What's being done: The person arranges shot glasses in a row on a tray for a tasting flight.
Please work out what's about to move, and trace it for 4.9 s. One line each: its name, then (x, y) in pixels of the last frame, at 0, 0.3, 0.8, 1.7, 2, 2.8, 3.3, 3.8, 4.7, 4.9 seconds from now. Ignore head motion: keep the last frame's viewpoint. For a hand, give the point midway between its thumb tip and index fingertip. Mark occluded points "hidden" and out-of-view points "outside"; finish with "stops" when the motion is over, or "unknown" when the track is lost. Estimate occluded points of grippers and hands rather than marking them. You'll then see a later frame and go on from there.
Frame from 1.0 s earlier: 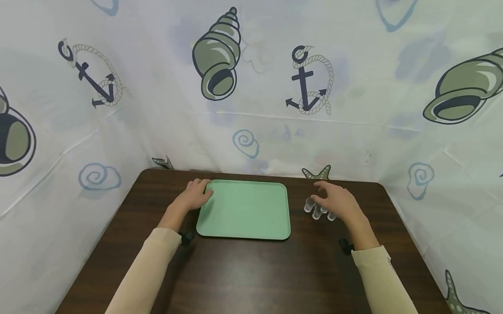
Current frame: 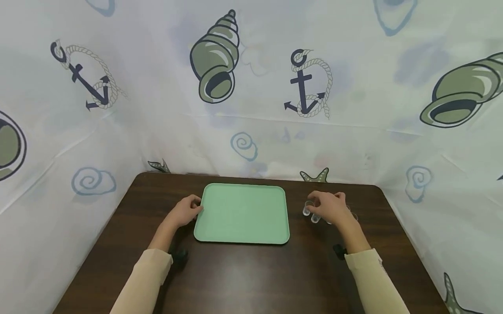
clear shot glass: (308, 208) (309, 207) (307, 206) (304, 202) (298, 194) (266, 197) (250, 199) (239, 203) (225, 206) (225, 206)
left hand: (196, 204) (196, 205) (197, 205) (196, 208) (196, 210) (193, 214) stops
right hand: (300, 203) (301, 204) (299, 203) (296, 199) (291, 191) (259, 191) (243, 191) (231, 196) (215, 203) (214, 203)

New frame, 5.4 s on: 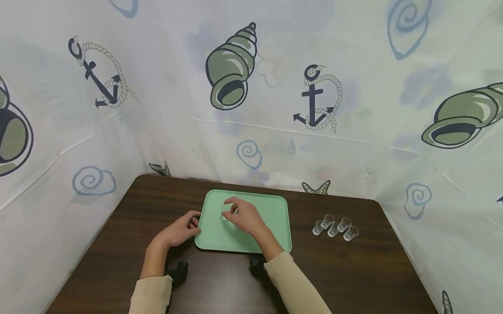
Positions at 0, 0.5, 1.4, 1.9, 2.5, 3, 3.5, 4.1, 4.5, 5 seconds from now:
clear shot glass: (318, 228) (318, 228) (318, 228) (318, 228) (318, 228) (318, 228) (321, 225) (321, 225) (319, 223) (310, 220)
right hand: (218, 206) (228, 206) (278, 222) (305, 220) (312, 220) (313, 221) (312, 220) (313, 220) (312, 218) (301, 215)

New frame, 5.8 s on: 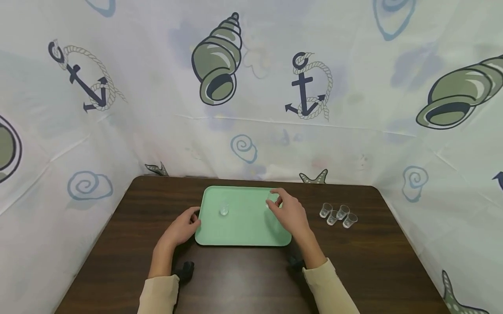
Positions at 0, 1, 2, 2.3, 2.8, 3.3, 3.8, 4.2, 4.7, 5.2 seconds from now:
clear shot glass: (273, 201) (243, 208) (235, 208) stops
right hand: (262, 196) (233, 205) (226, 205) (226, 204) (243, 199) (263, 199) (280, 201) (301, 199) (318, 205) (320, 205)

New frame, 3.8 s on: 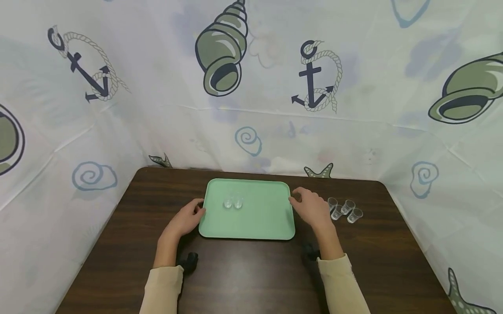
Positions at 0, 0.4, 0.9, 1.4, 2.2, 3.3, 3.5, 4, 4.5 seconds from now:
clear shot glass: (331, 204) (331, 204) (331, 204) (329, 205) (329, 206) (321, 203) (320, 204) (316, 200) (307, 195)
right hand: (284, 196) (306, 194) (323, 200) (325, 200) (324, 204) (316, 200) (315, 200) (311, 196) (301, 191)

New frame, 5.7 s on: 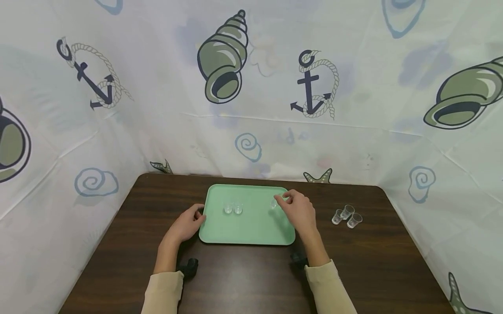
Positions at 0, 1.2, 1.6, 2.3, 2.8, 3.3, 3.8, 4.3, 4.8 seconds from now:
clear shot glass: (277, 202) (256, 208) (252, 206) stops
right hand: (272, 197) (248, 202) (243, 203) (241, 204) (241, 204) (250, 207) (265, 202) (290, 201) (311, 202)

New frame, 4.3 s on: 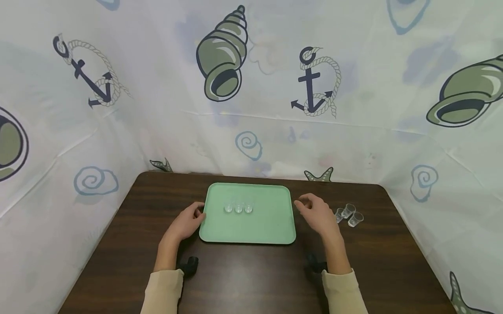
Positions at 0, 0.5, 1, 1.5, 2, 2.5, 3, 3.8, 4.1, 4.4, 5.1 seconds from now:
clear shot glass: (340, 215) (340, 215) (340, 215) (340, 215) (340, 215) (339, 215) (338, 215) (337, 213) (335, 212) (332, 210) (320, 206)
right hand: (290, 200) (312, 201) (324, 204) (324, 207) (329, 208) (334, 209) (334, 211) (334, 208) (333, 207) (330, 205) (318, 200)

